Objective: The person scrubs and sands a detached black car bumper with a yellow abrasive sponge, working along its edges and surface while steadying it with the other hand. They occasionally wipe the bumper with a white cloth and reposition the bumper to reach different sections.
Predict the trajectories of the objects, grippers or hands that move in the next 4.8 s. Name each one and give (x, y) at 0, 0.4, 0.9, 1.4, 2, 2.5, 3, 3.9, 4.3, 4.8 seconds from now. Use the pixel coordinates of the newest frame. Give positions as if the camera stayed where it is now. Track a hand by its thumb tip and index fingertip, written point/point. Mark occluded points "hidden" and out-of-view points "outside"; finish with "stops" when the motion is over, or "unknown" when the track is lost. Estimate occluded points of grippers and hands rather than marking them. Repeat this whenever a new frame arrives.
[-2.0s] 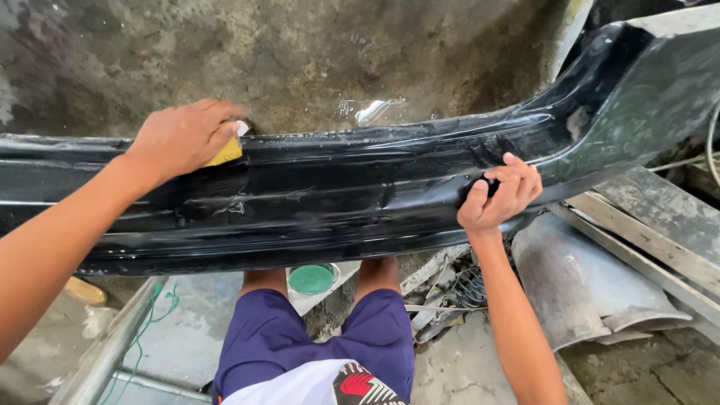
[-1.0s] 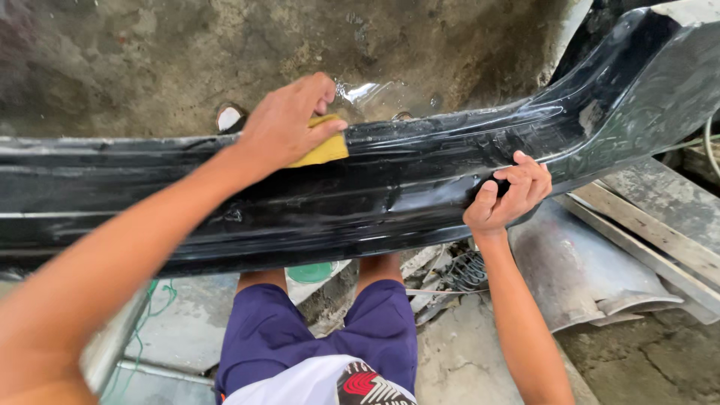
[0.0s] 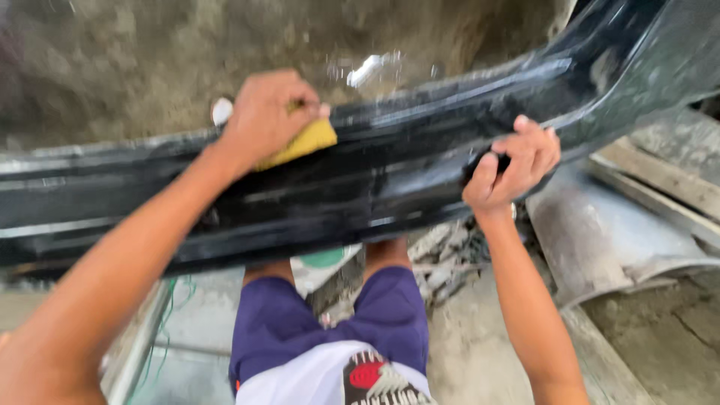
yellow abrasive sanding pad: (299, 141) (301, 135) (275, 115) (337, 62) (369, 80) (377, 85) (383, 81) (403, 71) stops
black car bumper: (290, 189) (290, 188) (289, 188) (282, 197) (270, 194) (274, 196) (268, 196) (263, 193) (271, 191) (272, 190)
left hand: (324, 117)/(312, 110) (323, 107)/(311, 103) (282, 64)/(266, 63) (333, 51)/(321, 57) (326, 70)/(318, 91) (318, 67)/(315, 86) (320, 115)/(317, 101) (338, 119)/(316, 97) (337, 115)/(316, 96) (332, 114)/(310, 87)
right hand: (490, 150)/(497, 146) (488, 151)/(497, 144) (484, 136)/(497, 127) (352, 100)/(310, 66) (367, 124)/(357, 105) (378, 124)/(364, 100) (373, 120)/(370, 88) (396, 108)/(392, 75) (398, 93)/(396, 71) (385, 98)/(379, 67)

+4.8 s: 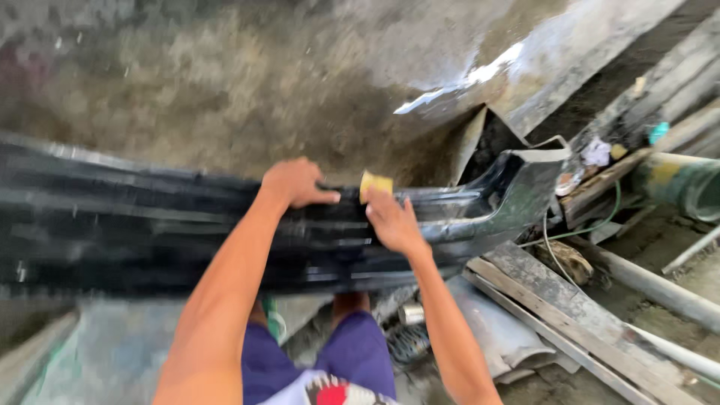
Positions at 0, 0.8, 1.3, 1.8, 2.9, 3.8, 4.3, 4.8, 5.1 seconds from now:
yellow abrasive sanding pad: (376, 188) (363, 184) (379, 187) (365, 179) hidden hidden (402, 191) (391, 184) (380, 188)
right hand: (364, 202)/(362, 184) (371, 202)/(366, 185) (382, 203)/(371, 192) (368, 191)/(367, 184) (374, 186)/(377, 186) (409, 197)/(411, 190) (408, 197)/(402, 190) (403, 199)/(390, 193) (398, 201)/(386, 194)

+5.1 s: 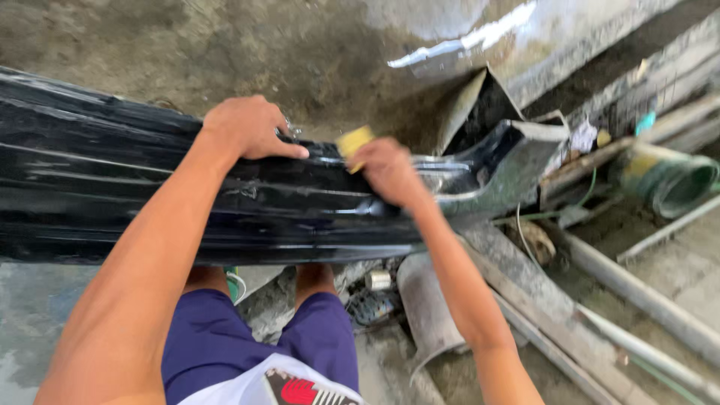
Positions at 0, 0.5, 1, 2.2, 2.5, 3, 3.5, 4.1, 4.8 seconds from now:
yellow abrasive sanding pad: (357, 147) (337, 145) (349, 130) (392, 151) (390, 147) (395, 145) (225, 52) (319, 131) (300, 113)
black car bumper: (268, 200) (268, 198) (267, 197) (264, 199) (271, 198) (262, 197) (262, 197) (313, 206) (343, 199)
left hand: (304, 159)/(282, 134) (308, 158)/(285, 134) (307, 154)/(282, 130) (270, 138)/(260, 131) (307, 136)/(281, 131) (295, 122)/(293, 113) (227, 63)/(223, 53) (316, 149)/(317, 138) (318, 151)/(310, 110)
right hand: (375, 164)/(362, 154) (361, 159)/(345, 154) (363, 153)/(352, 148) (401, 160)/(400, 152) (397, 154)/(398, 145) (406, 148)/(405, 138) (368, 141)/(379, 118) (409, 169)/(413, 164) (412, 164)/(414, 164)

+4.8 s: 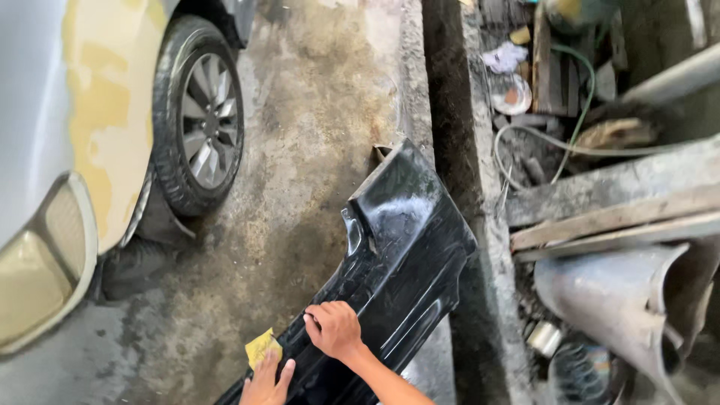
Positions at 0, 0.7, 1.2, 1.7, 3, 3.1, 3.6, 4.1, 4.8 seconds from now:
yellow abrasive sanding pad: (263, 350) (267, 349) (269, 346) (263, 344) (276, 325) (258, 354) (267, 340) (277, 329) (272, 332)
black car bumper: (295, 388) (305, 382) (302, 378) outside outside outside outside outside (266, 394)
left hand: (294, 356)/(274, 337) (297, 348)/(271, 336) (304, 346)/(277, 334) (305, 345)/(276, 340) (291, 362)/(289, 330) (276, 374)/(274, 343) (282, 377)/(280, 348) (309, 350)/(288, 330) (313, 342)/(283, 325)
right hand: (306, 317)/(308, 314) (308, 312)/(310, 311) (310, 310)/(312, 309) (313, 302)/(315, 300) (309, 309)/(313, 308) stops

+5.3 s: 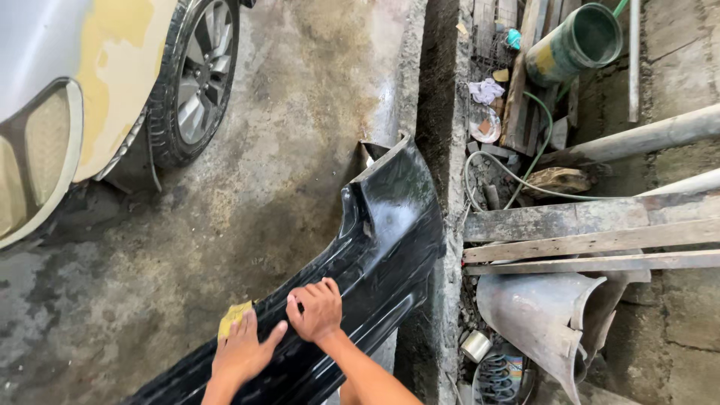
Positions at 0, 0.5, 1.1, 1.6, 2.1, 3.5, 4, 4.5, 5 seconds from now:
yellow abrasive sanding pad: (235, 321) (234, 318) (239, 313) (239, 307) (250, 305) hidden (229, 317) (234, 316) (242, 310)
black car bumper: (225, 385) (222, 390) (229, 376) (224, 379) outside (216, 404) outside outside (216, 404)
left hand: (282, 328)/(246, 311) (263, 328)/(245, 314) (239, 329)/(241, 324) (246, 321)/(243, 317) (253, 319)/(244, 321) (248, 320)/(244, 319) (247, 327)/(244, 326) (246, 322)/(244, 320) (249, 322)/(247, 320)

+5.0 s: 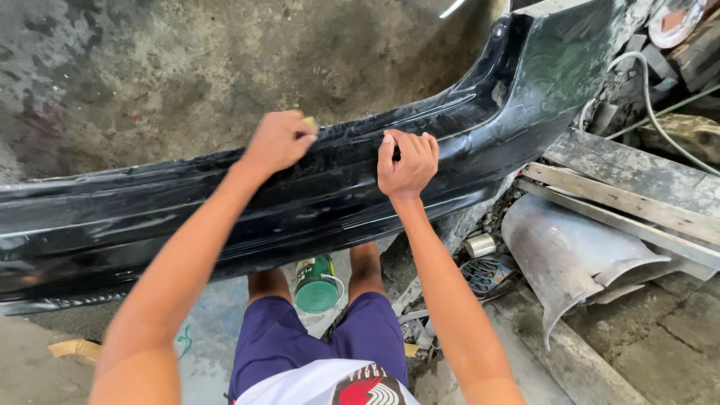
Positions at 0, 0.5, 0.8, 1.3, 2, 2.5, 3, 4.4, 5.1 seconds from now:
yellow abrasive sanding pad: (306, 123) (308, 119) (310, 123) (304, 123) (296, 124) (302, 119) (320, 118) (370, 107) (381, 110)
black car bumper: (266, 211) (266, 209) (269, 209) (264, 210) (265, 208) (261, 209) (277, 205) (314, 195) (327, 198)
left hand: (310, 140)/(308, 136) (311, 139)/(310, 132) (311, 143)/(311, 137) (312, 137)/(305, 136) (317, 132)/(305, 128) (320, 125)/(316, 117) (329, 140)/(330, 136) (366, 141)/(370, 137) (388, 134)/(390, 126)
right hand: (389, 136)/(387, 132) (389, 137)/(386, 132) (386, 136)/(385, 133) (387, 137)/(385, 136) (389, 134)/(387, 130) (390, 130)/(388, 128) (430, 129)/(434, 117) (433, 143)/(440, 122) (435, 142)/(446, 124)

